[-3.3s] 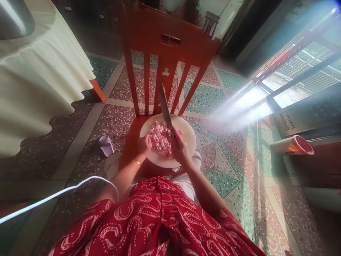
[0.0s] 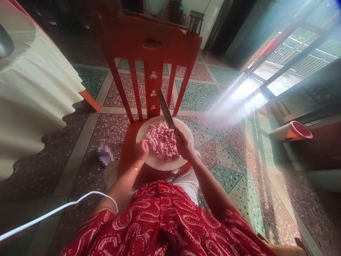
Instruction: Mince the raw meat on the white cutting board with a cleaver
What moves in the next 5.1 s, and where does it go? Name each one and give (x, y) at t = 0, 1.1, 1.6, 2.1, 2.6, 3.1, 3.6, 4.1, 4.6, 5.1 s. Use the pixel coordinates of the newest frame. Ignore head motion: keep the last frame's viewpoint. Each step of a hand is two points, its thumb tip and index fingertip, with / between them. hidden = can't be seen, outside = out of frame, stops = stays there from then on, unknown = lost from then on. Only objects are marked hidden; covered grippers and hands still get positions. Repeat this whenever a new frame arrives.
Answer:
steel cleaver with dark handle: (167, 115) (191, 141) (183, 153) (171, 136) (169, 109) (166, 119) (164, 133) (165, 136) (161, 140) (165, 138)
left hand: (145, 143)/(147, 142) (146, 143)/(148, 142) (167, 158)/(170, 152) (160, 141)/(161, 137) (147, 143)/(150, 141) stops
right hand: (175, 138)/(175, 129) (196, 154)/(193, 154) (184, 167)/(181, 168) (176, 150)/(175, 144) (176, 141)/(175, 130) (174, 143)/(173, 133) (172, 144)/(171, 135) (176, 157)/(175, 146) (171, 160)/(169, 150) (175, 160)/(173, 149)

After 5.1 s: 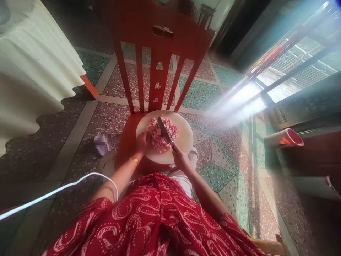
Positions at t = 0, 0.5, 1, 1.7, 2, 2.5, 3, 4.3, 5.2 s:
steel cleaver with dark handle: (165, 132) (165, 129) (168, 121) (164, 128) (178, 103) (179, 102) (187, 97) (174, 134) (171, 130)
right hand: (174, 154)/(172, 143) (173, 149)/(172, 139) (179, 146)/(178, 135) (174, 146)/(173, 137) (184, 140)/(185, 128) (184, 141)/(185, 129) (188, 142)/(188, 130) (181, 153)/(182, 147) (176, 148)/(177, 143)

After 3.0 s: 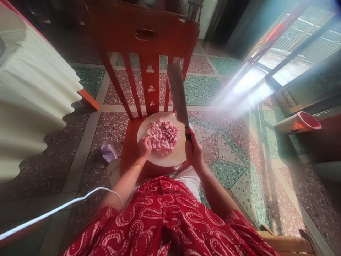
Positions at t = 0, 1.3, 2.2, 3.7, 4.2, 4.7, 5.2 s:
steel cleaver with dark handle: (179, 97) (175, 135) (171, 132) (172, 132) (192, 135) (171, 132) (171, 121)
left hand: (148, 140)/(151, 138) (142, 137)/(145, 134) unknown
right hand: (187, 143)/(185, 130) (183, 153)/(184, 147) (178, 149)/(179, 143) (177, 145)/(175, 137) (196, 149)/(193, 151) (180, 146)/(177, 140) (185, 149)/(185, 135)

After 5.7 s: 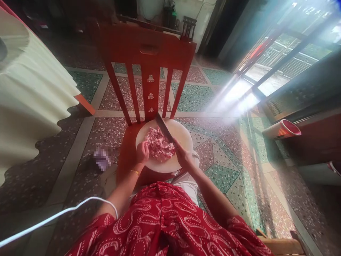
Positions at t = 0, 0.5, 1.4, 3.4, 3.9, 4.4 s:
steel cleaver with dark handle: (165, 129) (166, 127) (164, 130) (169, 101) (173, 106) hidden

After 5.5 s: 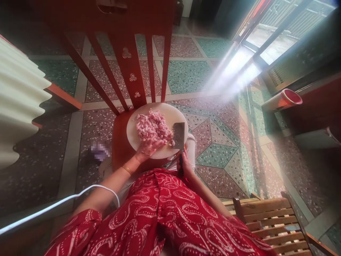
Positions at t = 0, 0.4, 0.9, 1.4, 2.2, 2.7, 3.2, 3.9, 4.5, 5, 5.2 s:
steel cleaver with dark handle: (179, 138) (162, 119) (151, 75) (149, 102) (154, 123) (157, 121) (157, 119) (151, 125) (146, 130) (148, 126) (147, 110)
left hand: (156, 149)/(160, 142) (157, 129)/(158, 124) (140, 130)/(144, 127) (136, 132)/(138, 129) (138, 133)/(140, 130) (138, 134)/(140, 130) (138, 133)/(140, 130) (136, 134)/(139, 130) (135, 135)/(137, 133) stops
right hand: (181, 152)/(181, 147) (168, 138)/(167, 131) (168, 120)/(166, 107) (165, 125)/(165, 112) (163, 133)/(160, 126) (166, 132)/(163, 125) (164, 129)/(162, 124) unknown

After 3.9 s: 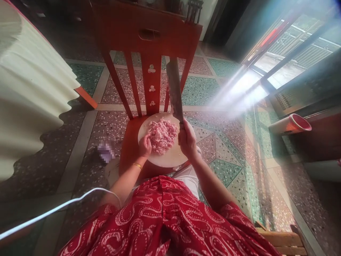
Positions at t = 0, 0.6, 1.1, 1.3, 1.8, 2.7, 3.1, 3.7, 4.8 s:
steel cleaver with dark handle: (165, 132) (160, 136) (161, 133) (164, 119) (168, 130) (169, 114) (162, 116) (167, 134) (162, 121)
left hand: (148, 139)/(150, 136) (146, 140)/(148, 138) (146, 142)/(148, 139) (146, 141)/(148, 138) (146, 139)/(148, 137) (141, 131)/(141, 128) (144, 129)/(144, 127) (149, 135)/(150, 132) (147, 137)/(150, 135)

